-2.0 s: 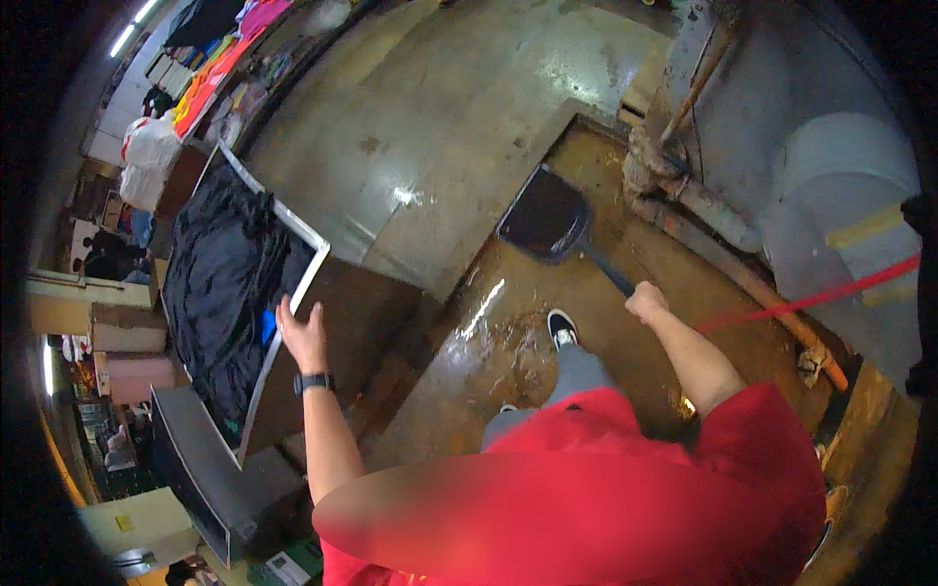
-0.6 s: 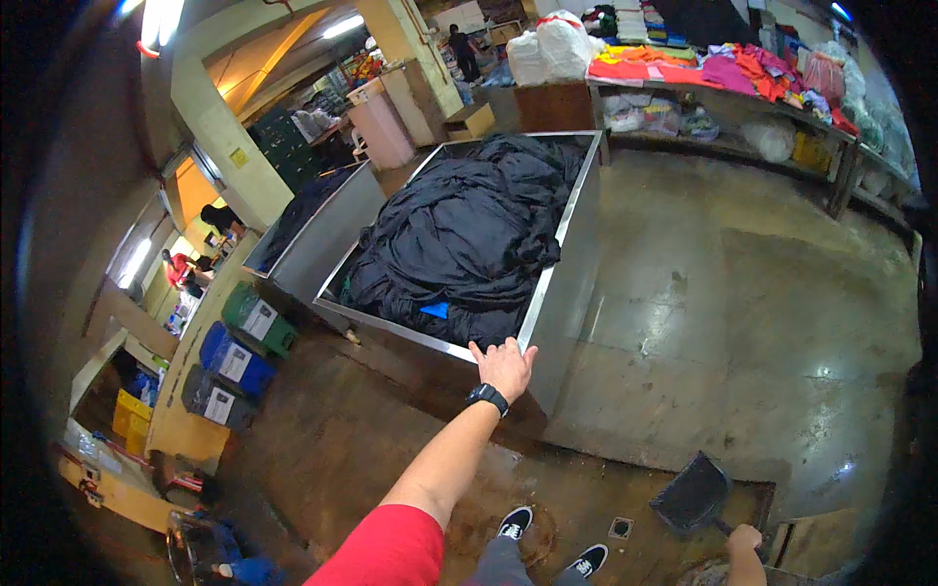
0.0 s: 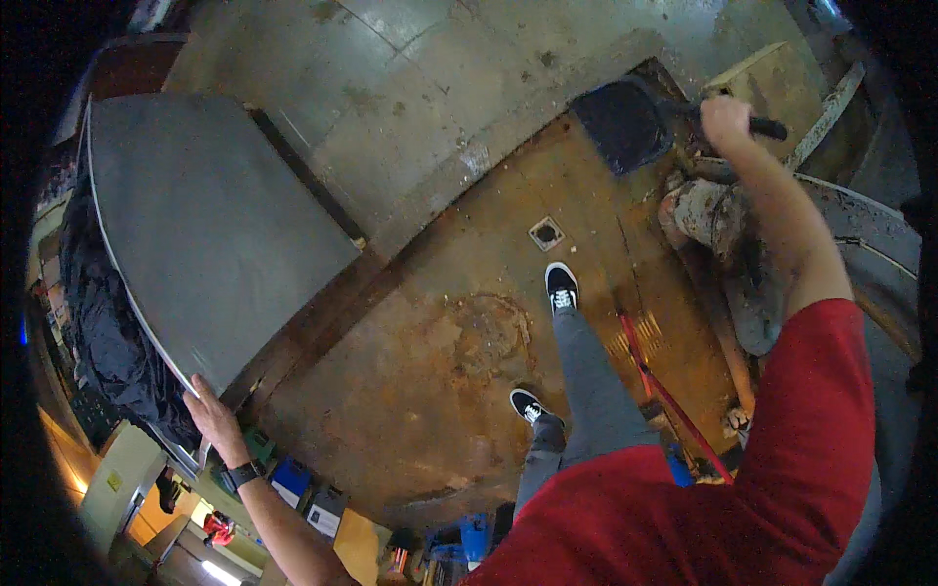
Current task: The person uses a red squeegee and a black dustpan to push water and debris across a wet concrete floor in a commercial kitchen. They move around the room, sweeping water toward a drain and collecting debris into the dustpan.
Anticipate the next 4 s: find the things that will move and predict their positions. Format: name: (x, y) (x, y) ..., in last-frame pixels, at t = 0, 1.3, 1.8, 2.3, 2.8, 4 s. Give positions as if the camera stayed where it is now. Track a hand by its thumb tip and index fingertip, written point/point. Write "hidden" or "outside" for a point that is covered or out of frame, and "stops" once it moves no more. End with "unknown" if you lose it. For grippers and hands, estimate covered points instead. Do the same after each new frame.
black long-handled dustpan: (642, 122) (489, 271) (401, 411) (466, 465) (700, 575) (570, 491)
left hand: (197, 378)/(198, 386) (208, 362)/(208, 365) (273, 406)/(213, 396) (345, 415)/(332, 405) (397, 450)/(397, 439) (578, 505)/(577, 504)
right hand: (712, 126)/(716, 120) (536, 265)/(533, 252) (498, 443)/(513, 426) (507, 494)/(512, 490) outside (563, 520)/(561, 510)

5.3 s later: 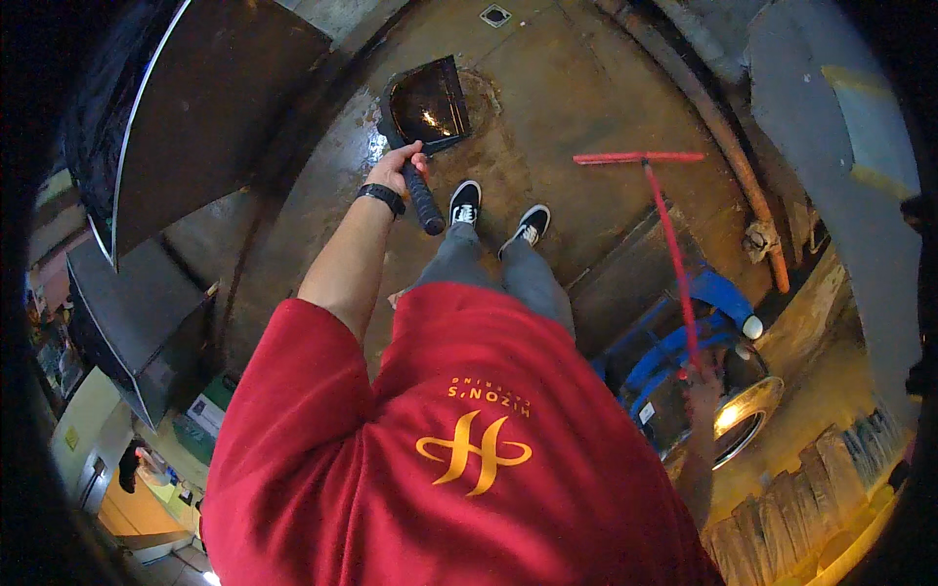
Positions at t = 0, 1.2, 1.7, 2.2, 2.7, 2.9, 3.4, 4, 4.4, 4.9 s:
black long-handled dustpan: (419, 117) (377, 238) (399, 241) (435, 104) (399, 199) (422, 267) (412, 246) (377, 197) (413, 187) (430, 60)
red floor squeegee: (679, 271) (621, 199) (680, 267) (633, 101) (654, 112) (616, 103) outside outside outside outside
left hand: (417, 142)/(413, 152) (373, 265)/(374, 277) (389, 250)/(387, 258) (423, 144)/(423, 154) (417, 225)/(422, 233) (439, 272)/(442, 277) (416, 270)/(421, 275) (379, 223)/(385, 232) (409, 200)/(415, 207) (421, 88)/(426, 96)
right hand: (690, 367)/(693, 364) (650, 268)/(651, 256) (689, 343)/(694, 333) (671, 164)/(675, 146) (717, 174)/(709, 145) (717, 146)/(696, 116) outside outside outside outside

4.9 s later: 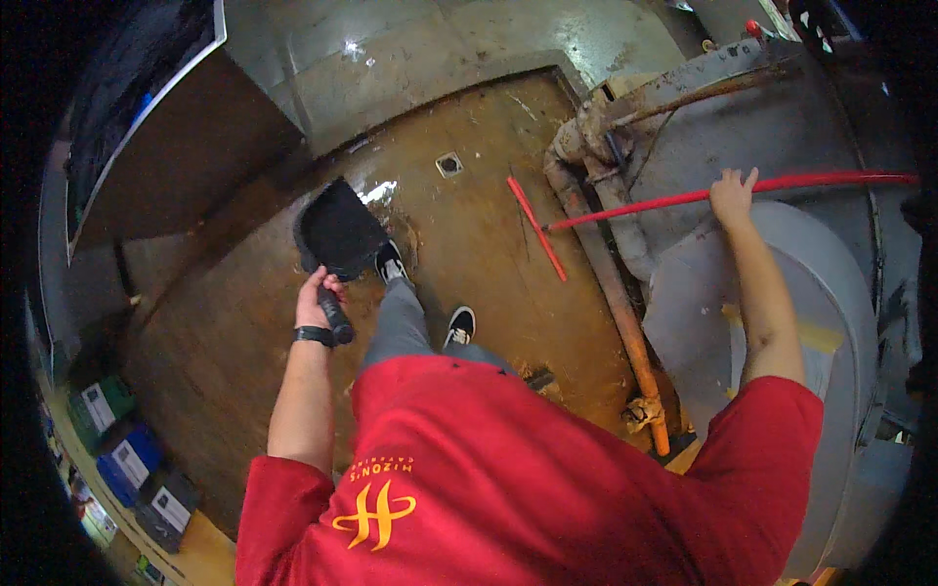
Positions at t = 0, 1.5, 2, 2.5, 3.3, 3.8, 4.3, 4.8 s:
black long-handled dustpan: (337, 240) (568, 76) (539, 80) (408, 129) (338, 232) (571, 323) (696, 493) (557, 328)
red floor squeegee: (689, 198) (589, 143) stops
right hand: (716, 193)/(717, 190) (597, 74)/(599, 73) (586, 73)/(586, 73) (468, 121)/(468, 120) (414, 306)/(415, 299) (532, 420)/(534, 410) (661, 522)/(656, 524) (547, 418)/(552, 411)

